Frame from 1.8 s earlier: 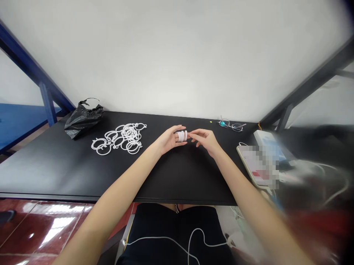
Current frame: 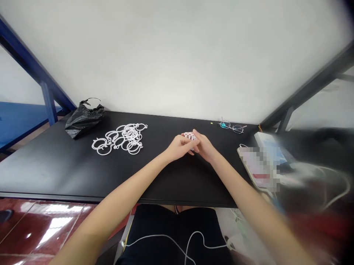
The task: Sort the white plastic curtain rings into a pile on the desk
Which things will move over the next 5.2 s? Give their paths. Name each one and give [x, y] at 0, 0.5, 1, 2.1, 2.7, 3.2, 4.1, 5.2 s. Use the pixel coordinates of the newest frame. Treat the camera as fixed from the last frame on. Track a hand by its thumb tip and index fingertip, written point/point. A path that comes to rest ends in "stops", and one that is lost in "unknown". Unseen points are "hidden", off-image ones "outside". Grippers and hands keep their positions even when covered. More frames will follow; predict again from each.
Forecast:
small bunch of white curtain rings: [190, 137] [191, 139] [187, 137] [186, 138] [185, 143] [186, 143] [184, 142] [184, 138]
left hand: [201, 141]/[198, 152] [191, 138]/[177, 140] [189, 137]/[184, 135] [185, 138]/[192, 130] [187, 146]/[196, 135] [185, 144]/[195, 136] [192, 138]/[187, 137] [188, 132]/[179, 142]
right hand: [191, 130]/[183, 137] [191, 141]/[187, 142] [186, 139]/[189, 139] [182, 142]/[183, 142] [185, 147]/[180, 149] [184, 142]/[181, 150] [177, 148]/[178, 154] [185, 142]/[181, 151]

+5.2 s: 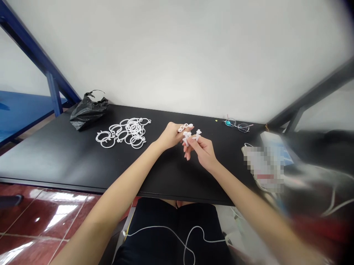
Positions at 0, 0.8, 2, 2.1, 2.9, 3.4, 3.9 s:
pile of white curtain rings: [127, 132] [127, 132] [134, 132] [137, 133] [176, 139] stops
left hand: [193, 128]/[183, 138] [182, 134]/[185, 127] [139, 126]/[138, 116] [143, 129]/[144, 118] [153, 123]/[152, 117] [128, 129]/[129, 126] [125, 139]/[124, 138]
right hand: [190, 138]/[185, 147] [188, 133]/[189, 136] [185, 140]/[186, 138] [185, 140]/[186, 139] [187, 136]/[186, 135] [197, 130]/[195, 133] [194, 131]/[193, 135]

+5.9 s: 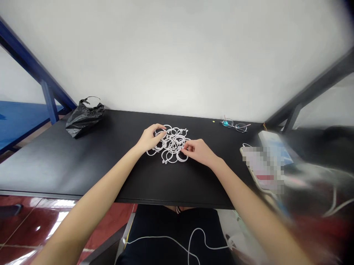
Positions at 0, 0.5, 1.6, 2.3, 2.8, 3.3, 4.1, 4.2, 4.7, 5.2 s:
white curtain ring: [182, 155] [181, 139] [179, 138] [175, 139] [174, 141] [175, 144] [138, 122] [138, 125] [136, 127] [136, 127]
left hand: [165, 132]/[165, 129] [181, 144]/[179, 142] [180, 142]/[179, 143] [180, 139]/[183, 139] [180, 141]/[179, 144] [181, 143]/[180, 149] [145, 124]/[138, 123] [144, 126]/[136, 125] [147, 128]/[145, 122] [145, 150]/[150, 143]
right hand: [183, 151]/[186, 153] [187, 138]/[189, 142] [186, 134]/[183, 135] [184, 138]/[181, 137] [185, 143]/[187, 153] [188, 143]/[189, 155] [180, 146]/[179, 149] stops

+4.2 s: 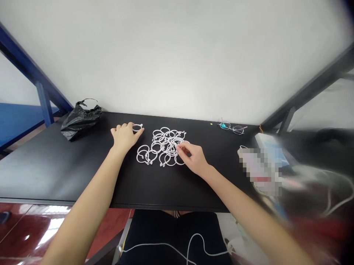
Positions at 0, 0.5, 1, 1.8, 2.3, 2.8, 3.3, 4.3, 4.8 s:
white curtain ring: [143, 150] [143, 150] [142, 150] [170, 142] [168, 149] [168, 144] [165, 135] [172, 142] [172, 141]
left hand: [142, 128]/[134, 127] [145, 131]/[143, 124] [143, 152]/[148, 146] [174, 143]/[174, 142] [170, 150]/[170, 148] [170, 141]/[169, 142] [168, 135]/[170, 130] [174, 145]/[177, 136] [174, 144]/[176, 137]
right hand: [178, 149]/[177, 151] [179, 148]/[178, 151] [179, 148]/[177, 151] [178, 147]/[178, 145] [177, 148]/[177, 144] [182, 141]/[185, 139] [186, 138]/[191, 135] [180, 146]/[178, 145] [180, 145]/[179, 147]

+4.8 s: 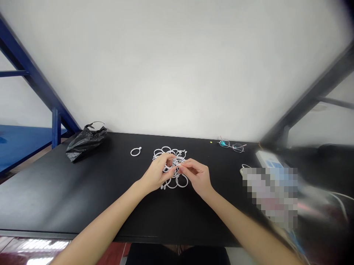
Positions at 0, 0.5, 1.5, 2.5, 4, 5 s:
white curtain ring: [172, 163] [150, 145] hidden [138, 153] stops
white curtain ring: hidden hidden hidden [164, 162] [167, 170] [138, 157]
left hand: [174, 166]/[176, 159] [155, 147]/[151, 141] [153, 153]/[150, 149] [168, 156]/[168, 164] [168, 163]/[167, 169] [146, 149]/[140, 149]
right hand: [180, 167]/[179, 170] [182, 161]/[182, 161] [185, 159]/[185, 160] [179, 168]/[179, 154] [173, 174]/[171, 171] [180, 164]/[178, 163]

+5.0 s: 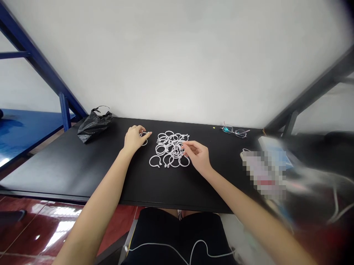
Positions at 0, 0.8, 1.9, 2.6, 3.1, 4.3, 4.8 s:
white curtain ring: [155, 160] [155, 160] [173, 147] [175, 148] [175, 147] [142, 135] hidden
left hand: [151, 133]/[146, 133] [156, 158]/[156, 155] [178, 148]/[175, 147] [178, 155]/[181, 145] [179, 155]/[180, 146] [147, 134]/[142, 133] [162, 136]/[161, 133]

